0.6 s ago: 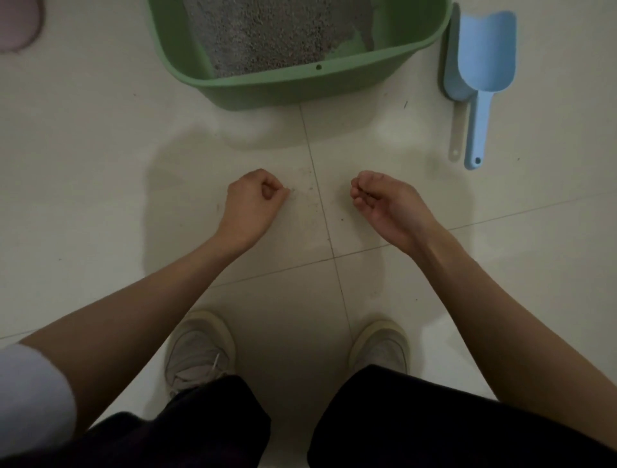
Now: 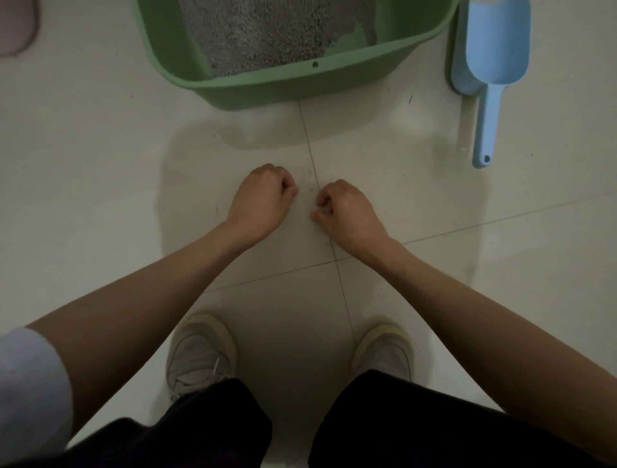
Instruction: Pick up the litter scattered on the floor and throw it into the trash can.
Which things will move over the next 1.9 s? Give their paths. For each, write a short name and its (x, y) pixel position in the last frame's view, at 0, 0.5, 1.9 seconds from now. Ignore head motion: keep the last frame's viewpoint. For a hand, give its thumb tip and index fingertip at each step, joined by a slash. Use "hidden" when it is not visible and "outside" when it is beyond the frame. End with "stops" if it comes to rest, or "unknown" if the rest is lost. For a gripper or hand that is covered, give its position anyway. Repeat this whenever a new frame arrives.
pinch of cat litter crumbs: (296, 189) (274, 202) hidden
pinch of cat litter crumbs: (316, 208) (313, 190) hidden
left hand: (292, 182)/(290, 185) (273, 200)/(268, 197) unknown
right hand: (316, 209)/(320, 200) (312, 183)/(311, 191) unknown

